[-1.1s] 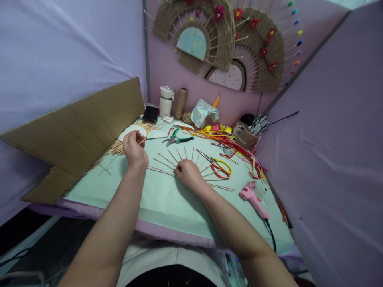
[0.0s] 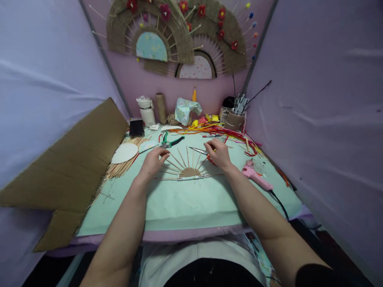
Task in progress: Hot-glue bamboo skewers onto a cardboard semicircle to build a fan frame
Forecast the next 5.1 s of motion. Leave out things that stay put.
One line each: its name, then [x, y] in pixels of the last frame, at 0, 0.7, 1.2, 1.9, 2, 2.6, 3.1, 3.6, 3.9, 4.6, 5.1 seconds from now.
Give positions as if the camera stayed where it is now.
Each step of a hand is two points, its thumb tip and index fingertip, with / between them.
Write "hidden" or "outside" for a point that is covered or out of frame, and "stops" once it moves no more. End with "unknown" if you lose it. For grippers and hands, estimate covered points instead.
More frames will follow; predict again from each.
left hand: [171, 156]/[170, 154] [176, 155]/[179, 156] [174, 156]/[176, 156] [182, 154]/[178, 156] [182, 154]/[178, 157] [182, 154]/[180, 157] [184, 154]/[181, 157] [174, 157]/[175, 156] [174, 159]/[177, 159] [178, 159]/[180, 161] [179, 159]/[179, 161]
right hand: [206, 143]/[205, 148] [206, 144]/[206, 149] [199, 150]/[199, 152] [223, 133]/[221, 136] [223, 133]/[220, 136] [221, 134]/[218, 138] [220, 135]/[217, 139] stops

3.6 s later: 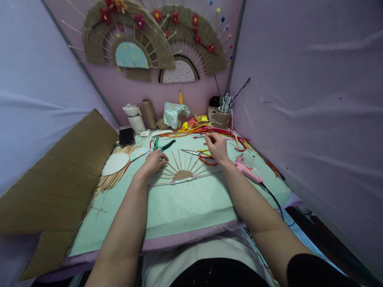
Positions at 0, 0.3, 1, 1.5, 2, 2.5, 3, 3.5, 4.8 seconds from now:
right hand: [207, 136]/[205, 140] [206, 136]/[204, 140] [205, 137]/[203, 141] [205, 138]/[203, 142] [205, 138]/[202, 142] [204, 138]/[202, 142] [204, 139]/[202, 142] [204, 139]/[202, 142] [168, 163]/[171, 164]

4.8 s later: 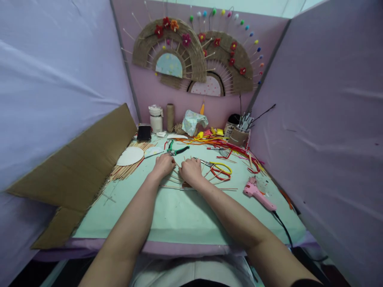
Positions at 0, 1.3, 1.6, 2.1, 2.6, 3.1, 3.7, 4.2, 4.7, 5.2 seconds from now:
left hand: [173, 163]/[174, 166] [174, 165]/[175, 166] [177, 167]/[177, 168] [175, 166]/[176, 167] [175, 168]/[176, 169] [175, 168]/[176, 169] [176, 172]/[179, 173] stops
right hand: [181, 166]/[182, 168] [206, 151]/[206, 155] [192, 163]/[192, 166] [183, 168]/[185, 169] [183, 168]/[185, 170] [182, 166]/[185, 169] [196, 156]/[198, 162] stops

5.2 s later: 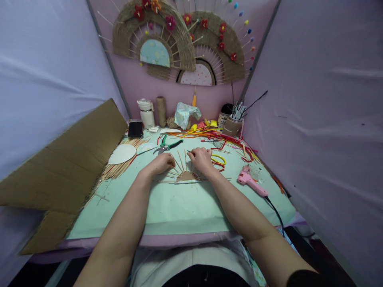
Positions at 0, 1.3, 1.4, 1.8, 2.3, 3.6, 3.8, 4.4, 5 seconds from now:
left hand: [172, 167]/[175, 168] [160, 169]/[162, 167] [161, 169]/[163, 168] [163, 169]/[164, 169] [164, 168]/[165, 169] [150, 165]/[152, 165] [150, 164]/[153, 165] [154, 163]/[156, 165] [154, 162]/[156, 162]
right hand: [189, 152]/[191, 159] [192, 149]/[192, 155] [192, 149]/[192, 155] [192, 150]/[192, 155] [191, 150]/[192, 156] [173, 169]/[175, 171] stops

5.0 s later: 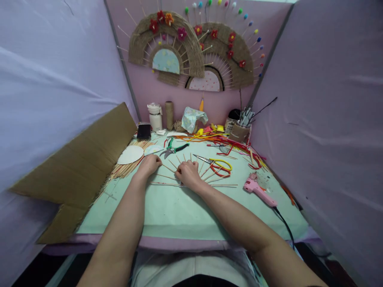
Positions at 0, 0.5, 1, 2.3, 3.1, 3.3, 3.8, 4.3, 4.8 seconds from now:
pink hot glue gun: [258, 191] [258, 191] [258, 191] [258, 191] [258, 191] [258, 191] [258, 191] [257, 186] [291, 173]
left hand: [160, 163]/[162, 164] [156, 161]/[157, 162] [158, 175]/[159, 175] [158, 173]/[160, 174] [159, 171]/[161, 171] [158, 160]/[160, 161] [153, 150]/[154, 153] [157, 152]/[156, 154] [168, 153]/[168, 153]
right hand: [177, 171]/[178, 175] [186, 159]/[187, 165] [189, 159]/[190, 165] [189, 160]/[190, 166] [190, 159]/[190, 165] [200, 152]/[199, 157] [260, 188]/[264, 183] [253, 188]/[256, 187] [286, 180]/[280, 181]

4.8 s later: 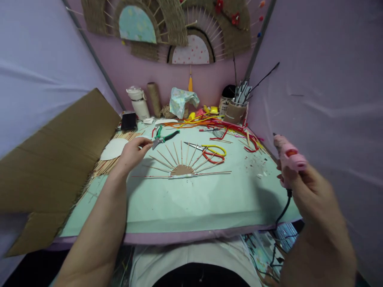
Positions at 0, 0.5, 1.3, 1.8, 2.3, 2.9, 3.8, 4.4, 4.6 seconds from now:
pink hot glue gun: [290, 159] [211, 126] [198, 130] [201, 131] [201, 133] [171, 144] [172, 149] [173, 157] [172, 157]
left hand: [152, 145]/[153, 144] [171, 147]/[171, 149] [156, 192]/[157, 196] [153, 198]/[156, 203] [153, 196]/[156, 201] [151, 163]/[154, 167] [154, 164]/[153, 172] [148, 165]/[148, 170] [145, 165]/[146, 170]
right hand: [283, 164]/[277, 166] [227, 139]/[217, 146] [218, 146]/[208, 155] [218, 145]/[198, 153] [218, 144]/[196, 152] [196, 148]/[191, 164] [194, 159]/[195, 176] [193, 168]/[196, 181] [192, 168]/[196, 181]

